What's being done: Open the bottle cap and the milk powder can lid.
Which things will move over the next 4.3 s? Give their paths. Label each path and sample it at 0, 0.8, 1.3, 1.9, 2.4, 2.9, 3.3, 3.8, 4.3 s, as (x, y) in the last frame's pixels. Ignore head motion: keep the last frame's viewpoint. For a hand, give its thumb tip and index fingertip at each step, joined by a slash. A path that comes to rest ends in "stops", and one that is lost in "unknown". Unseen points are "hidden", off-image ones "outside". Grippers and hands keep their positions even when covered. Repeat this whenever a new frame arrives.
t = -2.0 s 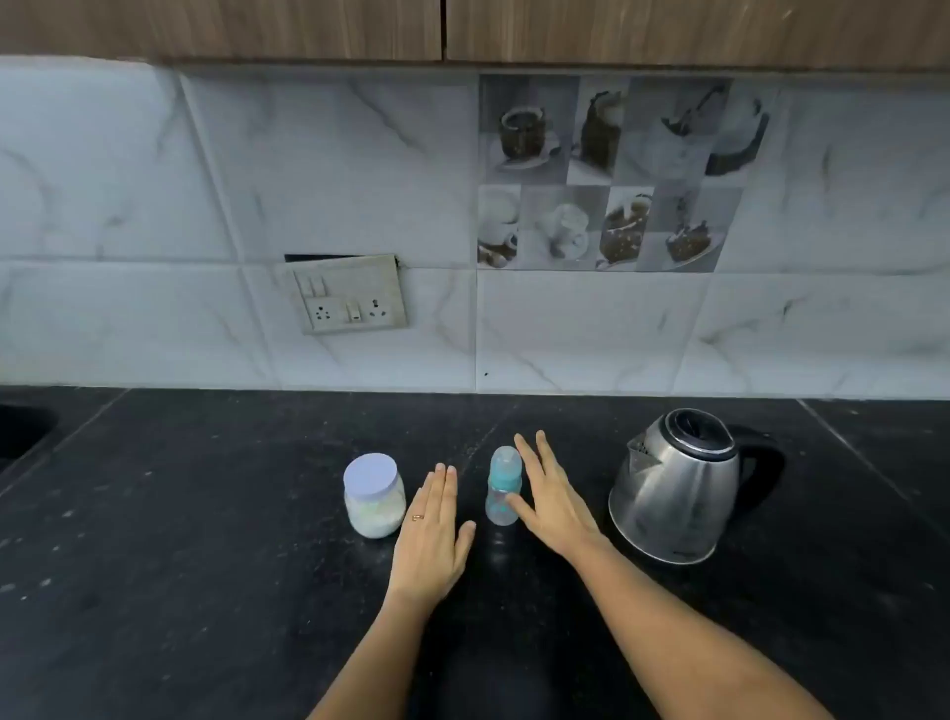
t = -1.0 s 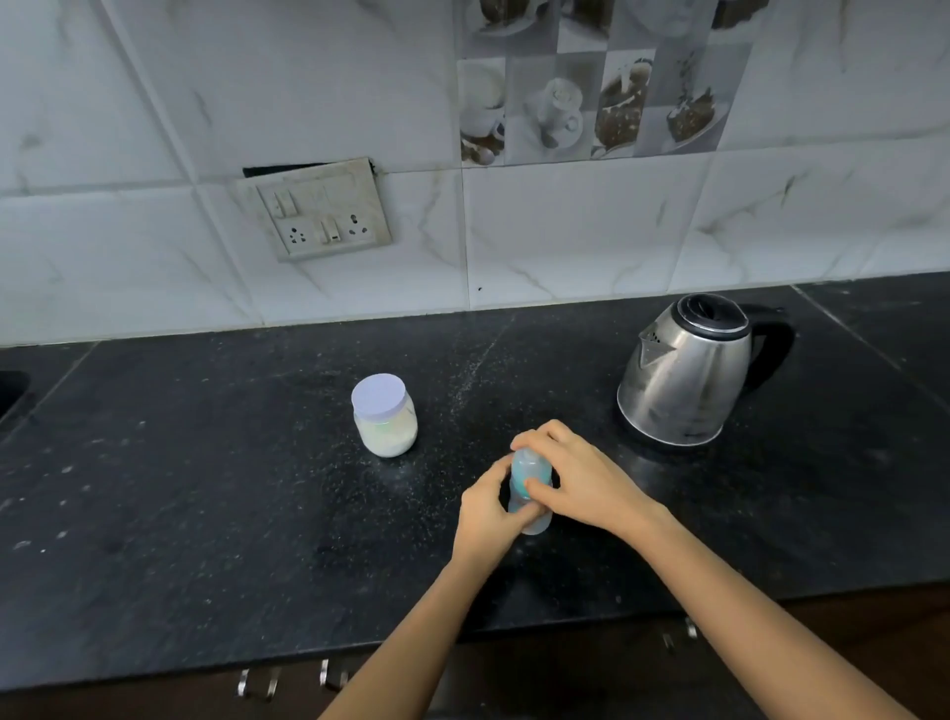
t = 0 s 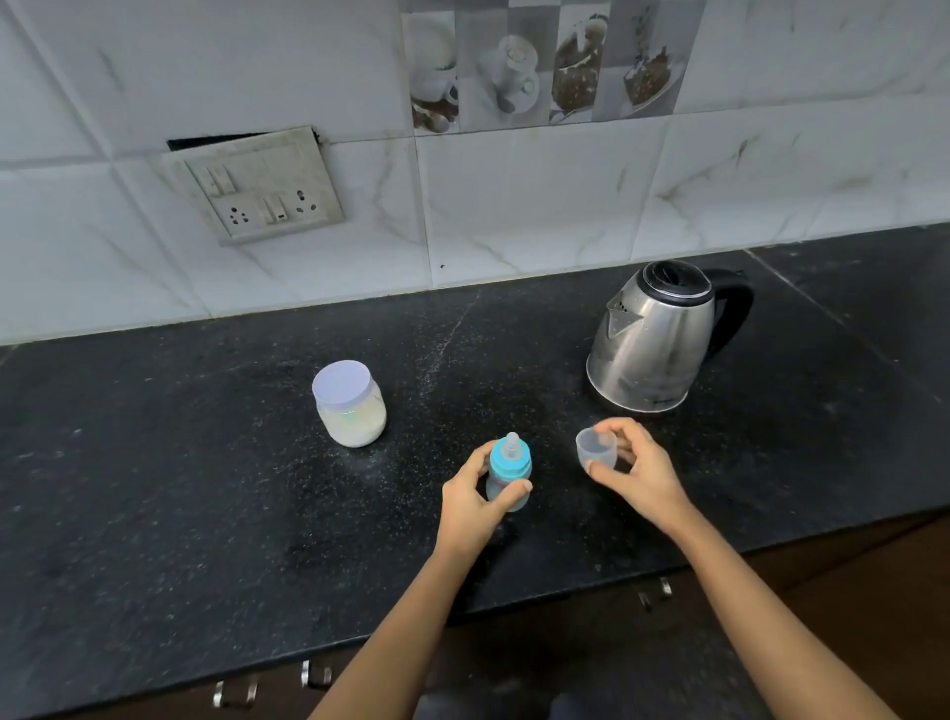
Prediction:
clear plastic bottle cap: (597, 448) (599, 481) stops
teal bottle ring with nipple: (511, 457) (512, 457) (510, 456) (570, 412) (610, 470) stops
glass jar of milk powder: (352, 413) (352, 413) (352, 413) (352, 413) (352, 413) (352, 413) (352, 413) (351, 468) (355, 520)
lavender jar lid: (341, 383) (341, 383) (341, 383) (341, 383) (341, 383) (341, 383) (341, 383) (332, 432) (338, 494)
left hand: (527, 483)/(507, 441) (524, 492)/(509, 448) (528, 494)/(510, 446) (528, 493)/(512, 451) (523, 505)/(506, 464) (475, 500)/(448, 459) (365, 486)/(338, 457) (356, 516)/(303, 481) (401, 521)/(342, 470)
right hand: (586, 472)/(592, 435) (485, 489)/(514, 446) (530, 459)/(526, 421) (558, 449)/(566, 395) (606, 497)/(587, 447) (575, 457)/(572, 405) (366, 402)/(369, 356) (325, 469)/(336, 409) (321, 521)/(344, 452)

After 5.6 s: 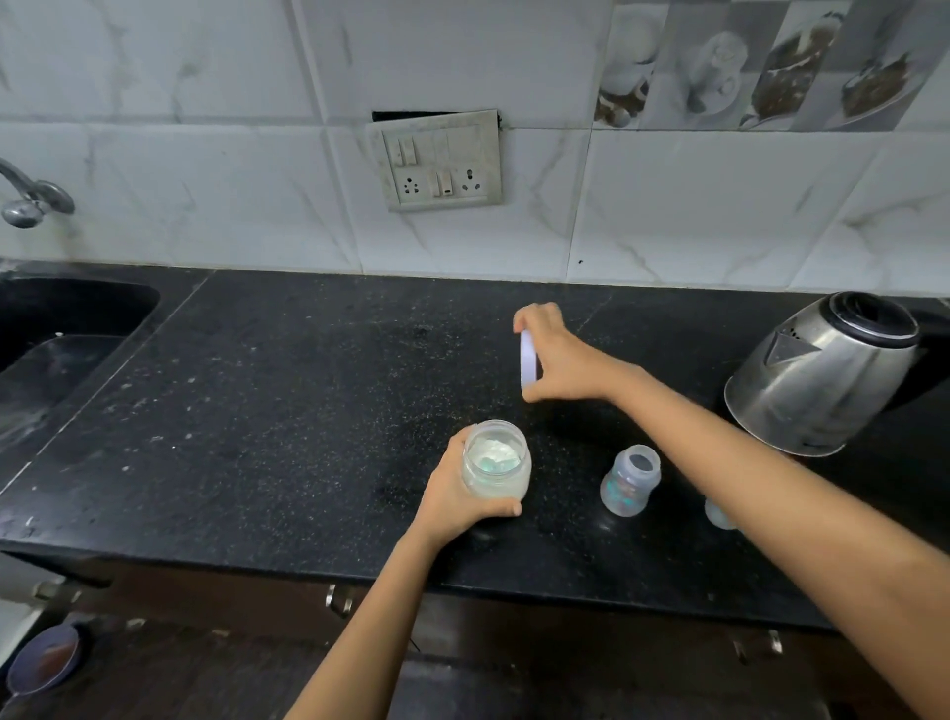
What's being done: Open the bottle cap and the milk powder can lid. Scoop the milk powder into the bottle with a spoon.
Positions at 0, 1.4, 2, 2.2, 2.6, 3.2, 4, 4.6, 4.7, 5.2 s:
lavender jar lid: (528, 361) (527, 425) stops
small light-blue scoop: (496, 465) hidden (487, 449) (492, 446) (499, 445) (555, 419) (672, 456) (652, 460) stops
left hand: (524, 511)/(484, 428) (520, 480)/(486, 426) (517, 484)/(485, 429) (515, 485)/(486, 429) (514, 487)/(486, 432) (519, 480)/(469, 413) (668, 510)/(614, 435) (652, 500)/(646, 454) stops
right hand: (521, 394)/(515, 334) (502, 435)/(502, 426) (497, 426)/(500, 439) (512, 427)/(516, 440) (525, 434)/(536, 447) (593, 409)/(590, 433) (712, 446)/(713, 470) (675, 436)/(689, 449) (667, 435)/(673, 441) (665, 454)/(652, 454)

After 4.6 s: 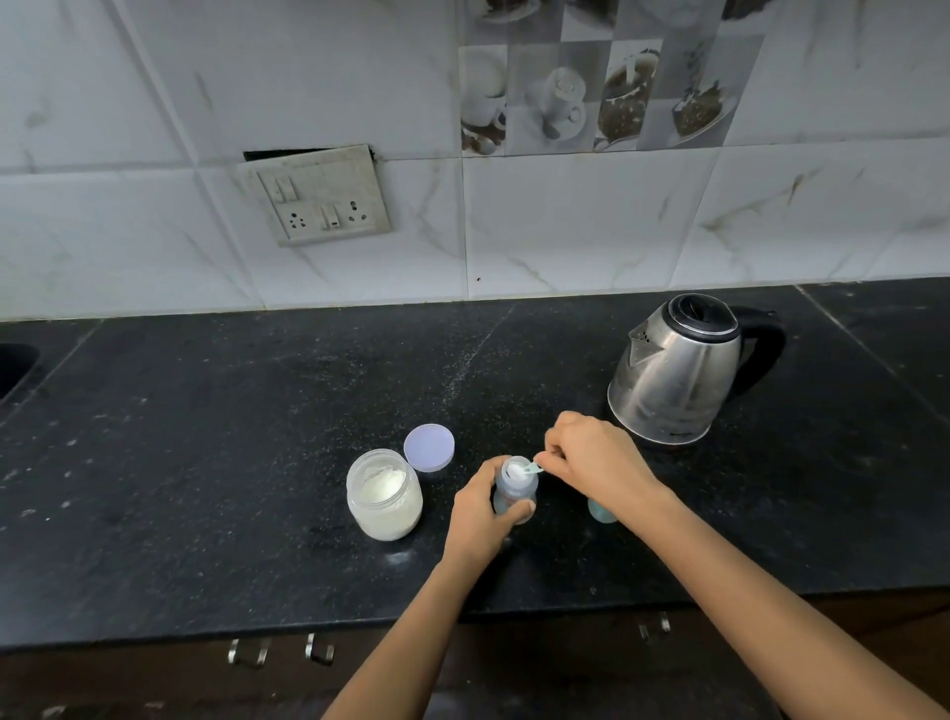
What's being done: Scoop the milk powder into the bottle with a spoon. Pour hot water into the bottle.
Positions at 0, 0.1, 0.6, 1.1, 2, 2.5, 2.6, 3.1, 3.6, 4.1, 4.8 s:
clear baby bottle: (515, 491) (514, 492) (514, 491) (516, 490) (511, 498) (511, 498) (511, 498) (521, 489) (526, 477) (544, 451) (571, 406)
small light-blue scoop: (525, 469) (525, 468) (522, 469) (523, 464) (389, 477) (392, 485) stops
steel electric kettle: (680, 370) (680, 370) (680, 370) (680, 370) (680, 370) (680, 370) (680, 370) (677, 371) (687, 386) (700, 415) (685, 410)
left hand: (530, 507)/(520, 464) (530, 507)/(521, 462) (527, 507)/(522, 463) (528, 506)/(522, 463) (492, 540)/(457, 487) (506, 531)/(475, 471) (516, 526)/(485, 466) (541, 508)/(518, 467) (544, 495)/(520, 458) (559, 473)/(539, 436) (586, 429)/(566, 390)
right hand: (536, 446)/(551, 456) (528, 445)/(539, 450) (530, 464)/(522, 465) (534, 451)/(524, 455) (410, 452)/(400, 448) (502, 399)/(494, 393) (567, 370)/(561, 361) (740, 326)/(769, 314) (763, 364)/(768, 359) (784, 400)/(786, 404) (741, 372)/(760, 369)

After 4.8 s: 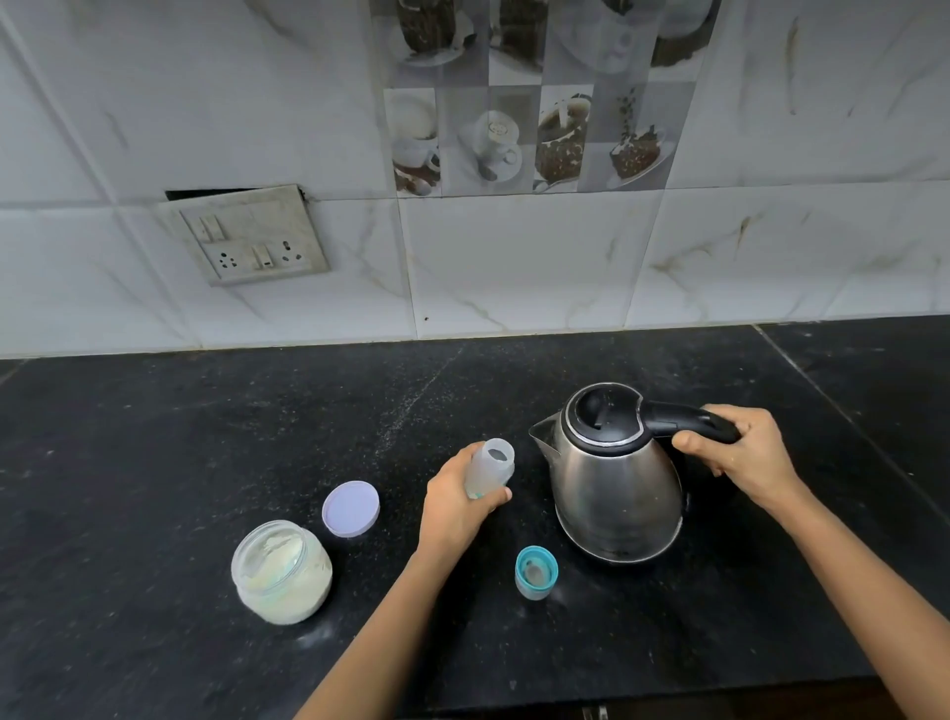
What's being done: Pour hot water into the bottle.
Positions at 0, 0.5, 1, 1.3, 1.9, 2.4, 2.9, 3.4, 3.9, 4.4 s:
clear baby bottle: (488, 471) (488, 466) (482, 468) (478, 470) (471, 475) (466, 479) (465, 483) (473, 486) (482, 481) (498, 475)
steel electric kettle: (615, 474) (603, 466) (599, 465) (597, 465) (594, 465) (590, 465) (588, 467) (594, 468) (595, 469) (607, 469)
left hand: (509, 494)/(491, 449) (508, 491)/(491, 444) (502, 493)/(485, 446) (499, 494)/(482, 446) (491, 497)/(473, 450) (485, 502)/(470, 458) (488, 505)/(469, 461) (495, 505)/(473, 460) (504, 500)/(483, 454) (520, 496)/(498, 449)
right hand: (666, 438)/(682, 436) (645, 418)/(658, 417) (634, 423)/(641, 413) (632, 424)/(637, 411) (623, 422)/(627, 410) (617, 421)/(636, 418) (609, 425)/(632, 420) (621, 428)/(637, 422) (623, 427)/(637, 421) (645, 426)/(662, 424)

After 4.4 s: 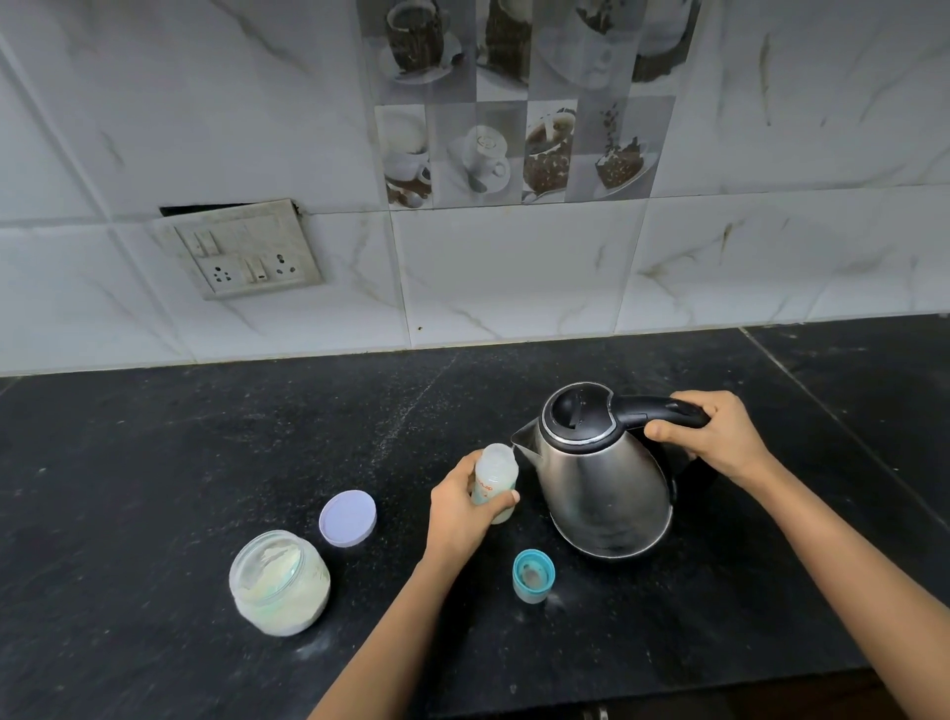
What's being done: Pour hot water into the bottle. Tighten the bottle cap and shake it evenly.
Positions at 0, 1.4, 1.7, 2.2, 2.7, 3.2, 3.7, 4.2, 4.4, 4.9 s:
clear baby bottle: (494, 480) (433, 542) (430, 548) (430, 551) (430, 551) (424, 557) stops
teal bottle ring with nipple: (533, 570) (533, 570) (533, 570) (533, 574) (532, 530) (434, 527) (429, 537) (419, 536) (422, 529) (421, 526)
steel electric kettle: (601, 471) (632, 460) stops
left hand: (516, 499)/(494, 453) (457, 556)/(430, 515) (454, 568)/(428, 524) (528, 631)/(506, 579) (505, 623)/(479, 573) (448, 572)/(430, 526) (441, 575)/(428, 533) stops
right hand: (636, 426)/(653, 424) (731, 399)/(744, 396) (513, 582)/(540, 524) (514, 606)/(524, 552) (514, 547)/(522, 502) (433, 555)/(421, 514) (443, 548)/(414, 553) (386, 506)/(443, 524) (421, 562)/(405, 507) (397, 550)/(429, 519)

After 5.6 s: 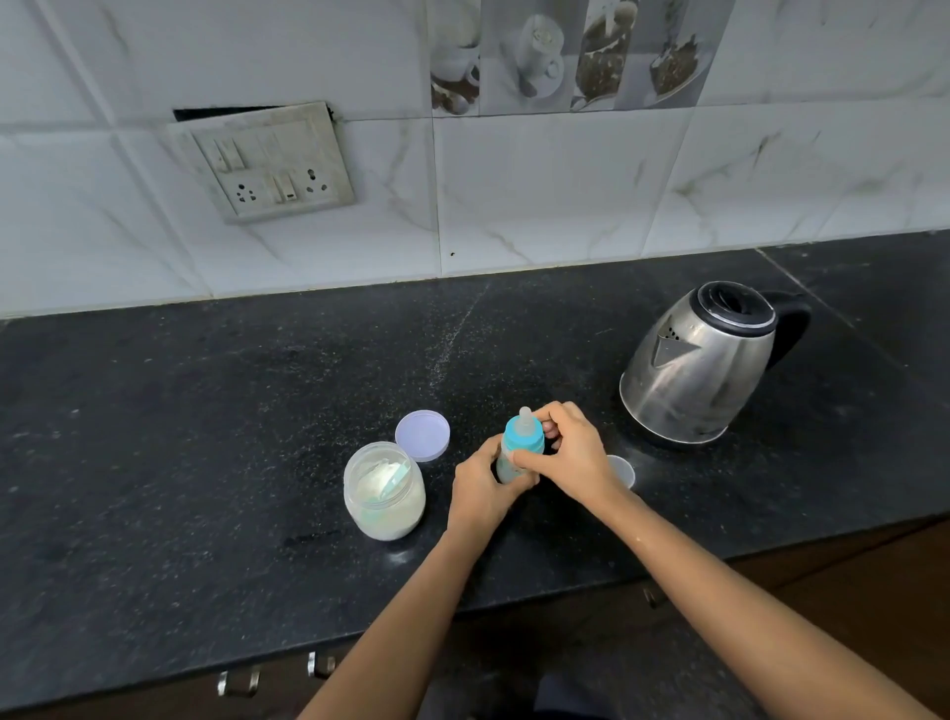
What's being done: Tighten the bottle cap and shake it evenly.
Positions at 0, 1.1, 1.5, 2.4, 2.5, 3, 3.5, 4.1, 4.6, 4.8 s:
right hand: (513, 458)/(526, 425) (551, 441)/(506, 429) (534, 452)/(501, 425) (528, 455)/(510, 425) (536, 449)/(510, 420) (511, 450)/(522, 422) (528, 451)/(508, 419) (515, 452)/(546, 424) (538, 460)/(550, 435) (530, 464)/(510, 413)

